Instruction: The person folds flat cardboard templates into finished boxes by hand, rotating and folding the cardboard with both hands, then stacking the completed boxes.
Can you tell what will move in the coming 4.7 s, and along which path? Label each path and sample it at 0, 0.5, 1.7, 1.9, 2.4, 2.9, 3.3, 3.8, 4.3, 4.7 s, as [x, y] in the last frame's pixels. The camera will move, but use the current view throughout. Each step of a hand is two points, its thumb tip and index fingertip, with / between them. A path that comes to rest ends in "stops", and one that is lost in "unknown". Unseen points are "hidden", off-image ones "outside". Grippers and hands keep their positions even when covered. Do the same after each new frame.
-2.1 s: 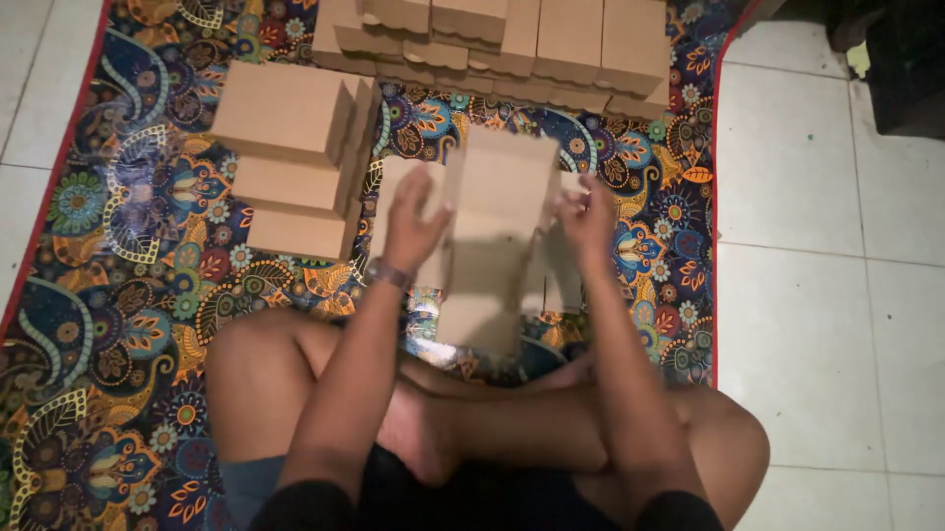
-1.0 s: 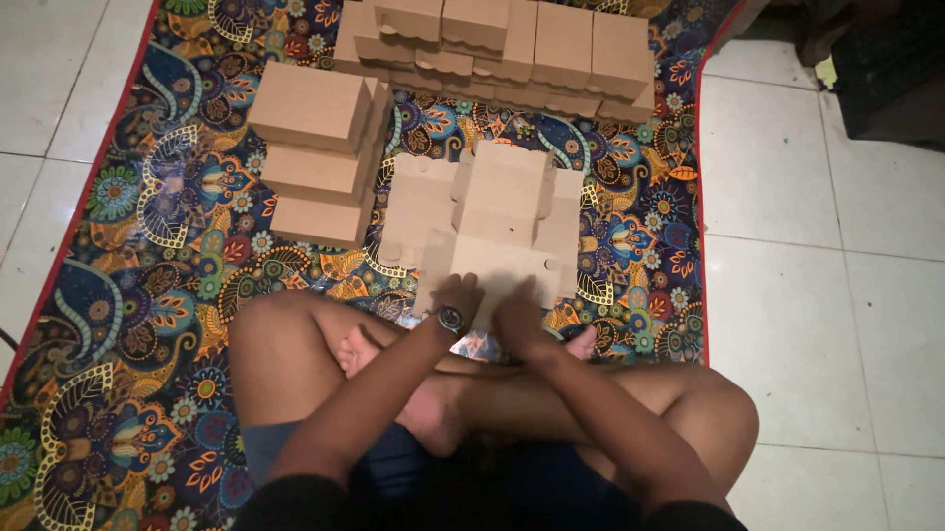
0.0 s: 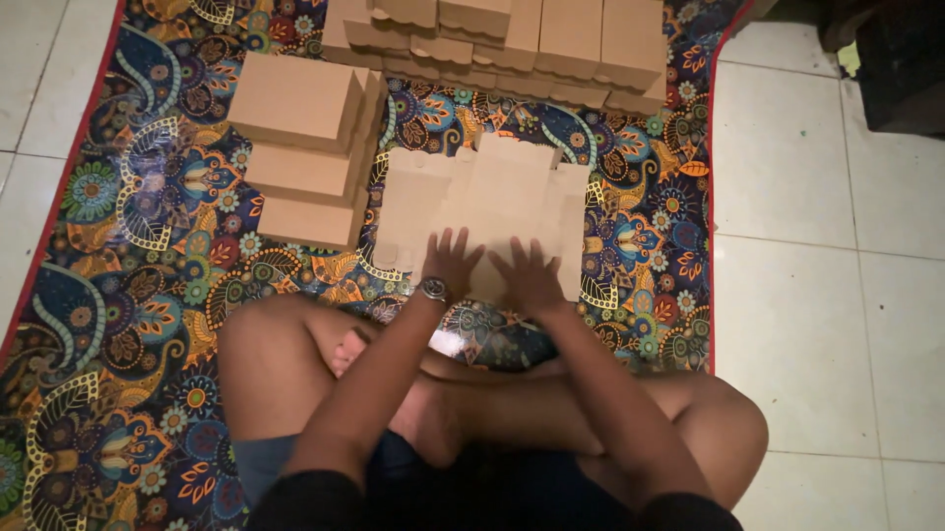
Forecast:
brown cardboard box template: [505, 221] [508, 217] [505, 217] [507, 214] [517, 250] [517, 206] [507, 234] [501, 258] [500, 261] [503, 252]
left hand: [468, 288]/[480, 246] [486, 286]/[481, 262] [496, 270]/[487, 219] [502, 266]/[493, 212] [498, 259]/[478, 275] [484, 232]/[485, 230] [479, 220]/[466, 188] [462, 196]/[467, 186] [463, 216]/[467, 196] [472, 219]/[479, 210]
right hand: [502, 299]/[493, 254] [502, 304]/[511, 258] [500, 269]/[512, 215] [503, 269]/[512, 212] [549, 245]/[538, 239] [565, 218]/[565, 214] [547, 209]/[560, 185] [539, 208]/[550, 180] [555, 228]/[551, 183] [545, 228]/[541, 220]

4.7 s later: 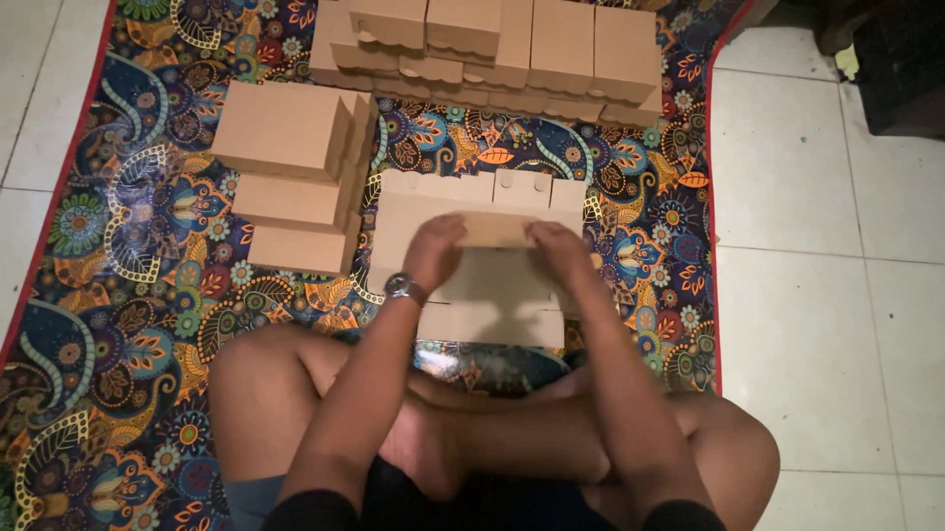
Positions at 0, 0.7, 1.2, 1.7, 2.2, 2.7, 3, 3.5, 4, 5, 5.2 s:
brown cardboard box template: [495, 274] [493, 284] [490, 287] [488, 293] [491, 292] [497, 285] [497, 271] [501, 254] [502, 243] [518, 226] [519, 225]
left hand: [462, 242]/[469, 232] [459, 262]/[465, 232] [435, 227]/[427, 218] [476, 288]/[467, 254] [468, 283]/[466, 251] [468, 252]/[466, 246] [436, 248]/[406, 218] [441, 260]/[430, 251] [443, 268]/[431, 253] [464, 267]/[455, 247] [468, 267]/[457, 247]
right hand: [537, 249]/[533, 241] [494, 273]/[493, 248] [509, 259]/[494, 251] [494, 280]/[496, 266] [519, 258]/[516, 243] [546, 280]/[545, 245] [556, 218]/[597, 211] [563, 241]/[578, 213] [437, 346]/[447, 304] [476, 281]/[480, 279] [478, 277]/[479, 279]

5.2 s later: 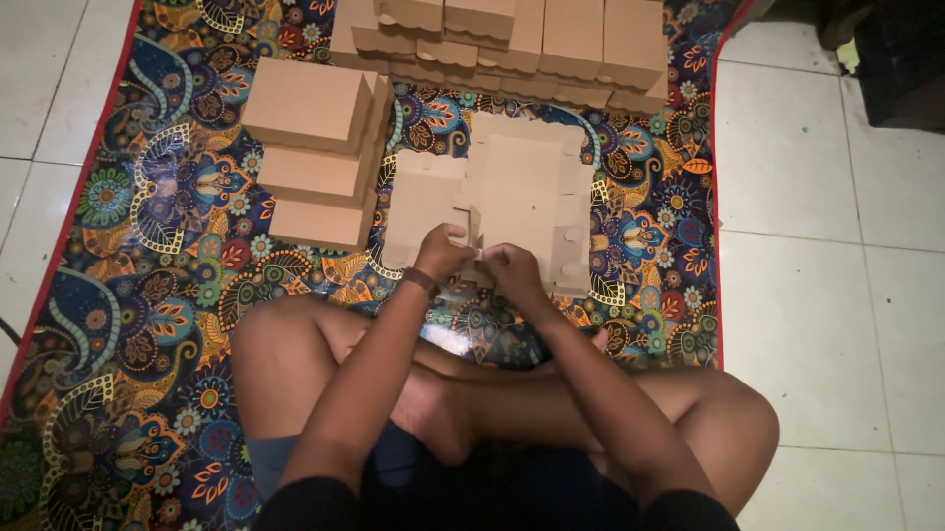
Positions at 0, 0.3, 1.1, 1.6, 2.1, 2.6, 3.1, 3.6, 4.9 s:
brown cardboard box template: [523, 208] [525, 205] [489, 197] [486, 188] [483, 188] [482, 191] [491, 189] [514, 186] [531, 217]
left hand: [472, 250]/[461, 231] [477, 258]/[480, 253] [486, 240]/[465, 219] [506, 245]/[501, 248] [506, 245]/[510, 237] [505, 253]/[515, 246] [475, 221]/[445, 194] [520, 236]/[514, 237] [490, 236]/[489, 246]
right hand: [482, 257]/[483, 259] [482, 257]/[477, 252] [532, 266]/[538, 259] [537, 245]/[541, 245] [517, 242]/[521, 247] [509, 253]/[510, 248] [523, 248]/[535, 240] [546, 196]/[551, 189] [500, 243]/[496, 243]

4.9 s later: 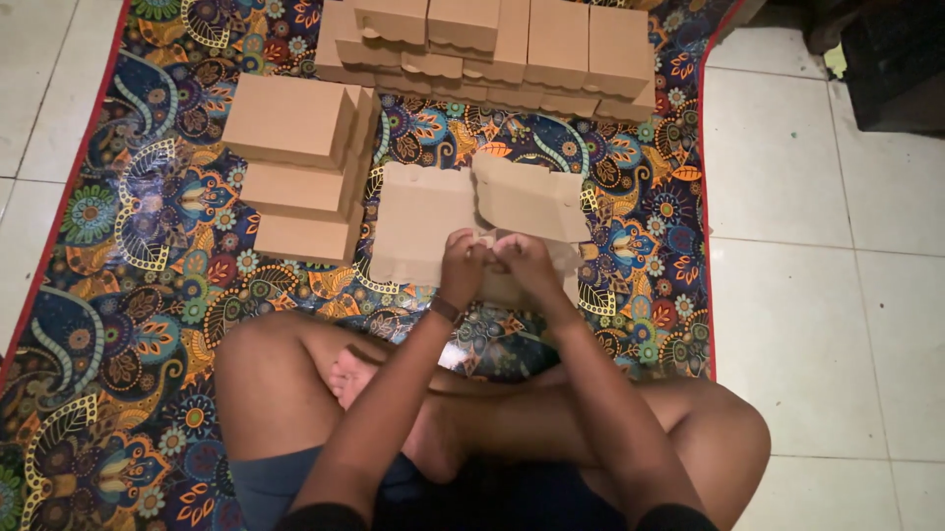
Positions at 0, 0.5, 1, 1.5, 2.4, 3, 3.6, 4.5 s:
brown cardboard box template: [524, 224] [521, 226] [544, 220] [500, 232] [442, 226] [457, 217] [460, 226] [463, 227]
left hand: [484, 244]/[483, 254] [505, 250]/[492, 246] [510, 254]/[503, 226] [459, 228]/[455, 214] [458, 226]/[455, 210] [473, 229]/[478, 211] [494, 245]/[488, 226] [494, 245]/[496, 227]
right hand: [493, 251]/[490, 250] [501, 248]/[494, 246] [502, 250]/[498, 247] [544, 225]/[569, 209] [482, 263]/[489, 250] [497, 240]/[503, 254] stops

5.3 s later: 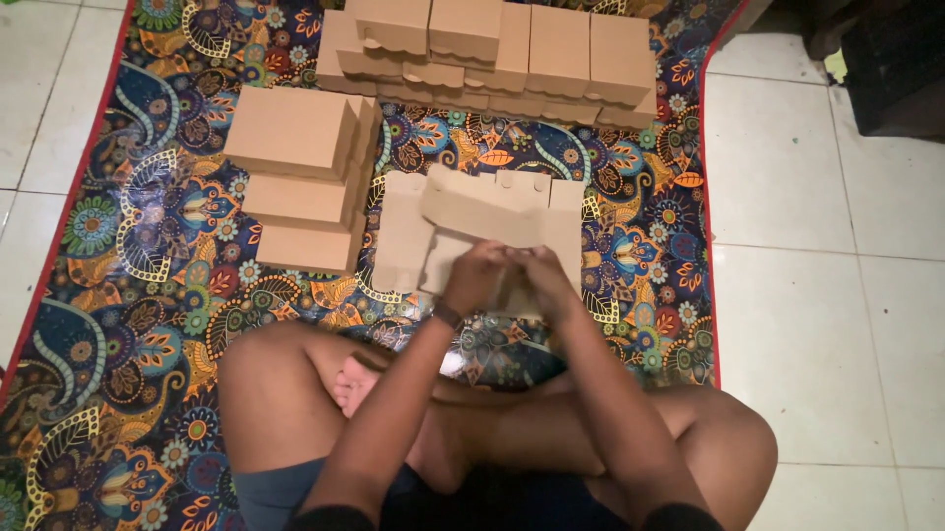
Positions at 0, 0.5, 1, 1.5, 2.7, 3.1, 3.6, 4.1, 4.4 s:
brown cardboard box template: [480, 239] [495, 243] [519, 262] [514, 249] [518, 254] [531, 253] [496, 242] [451, 245] [453, 236]
left hand: [501, 260]/[506, 253] [447, 224]/[403, 216] [486, 235]/[490, 228] [480, 230]/[485, 229] [503, 239]/[492, 225] [514, 249]/[508, 232] [443, 217]/[432, 198] [483, 245]/[472, 241] [472, 242]/[462, 232]
right hand: [508, 251]/[517, 252] [523, 256]/[534, 244] [520, 219]/[518, 240] [490, 234]/[491, 234] [493, 241]/[497, 243] [502, 241]/[505, 249] [544, 215]/[548, 211] [487, 245]/[497, 252] [508, 229]/[508, 234]

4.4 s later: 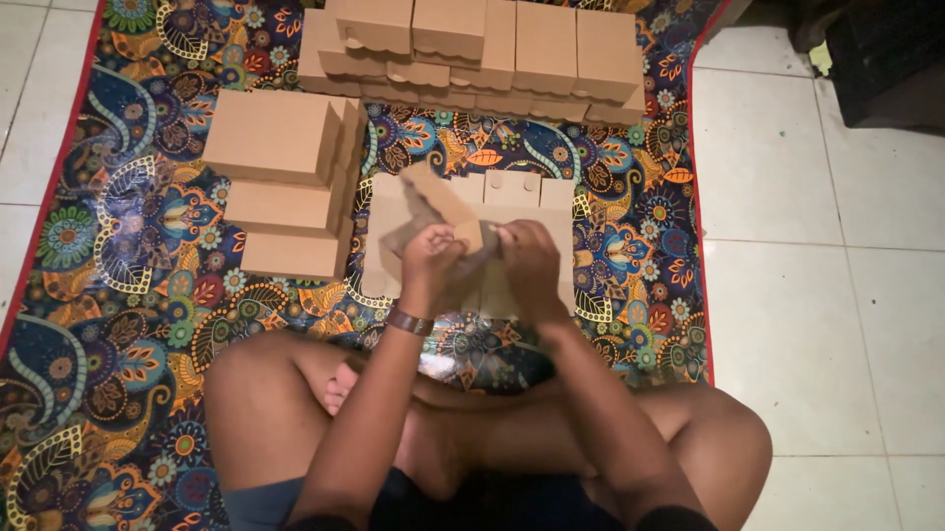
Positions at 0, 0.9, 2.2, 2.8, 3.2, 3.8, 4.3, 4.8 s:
brown cardboard box template: [443, 236] [441, 239] [482, 246] [475, 239] [475, 236] [475, 233] [461, 232] [565, 49]
left hand: [463, 242]/[452, 232] [476, 237]/[483, 229] [445, 223]/[404, 186] [420, 226]/[435, 210] [423, 242]/[435, 231] [418, 256]/[433, 231] [430, 211]/[408, 188] [453, 208]/[440, 185]
right hand: [498, 228]/[499, 233] [486, 235]/[489, 240] [524, 245]/[528, 210] [526, 225]/[514, 211] [511, 236]/[515, 224] [516, 249]/[509, 239] [503, 271]/[491, 232] [551, 108]/[579, 69]

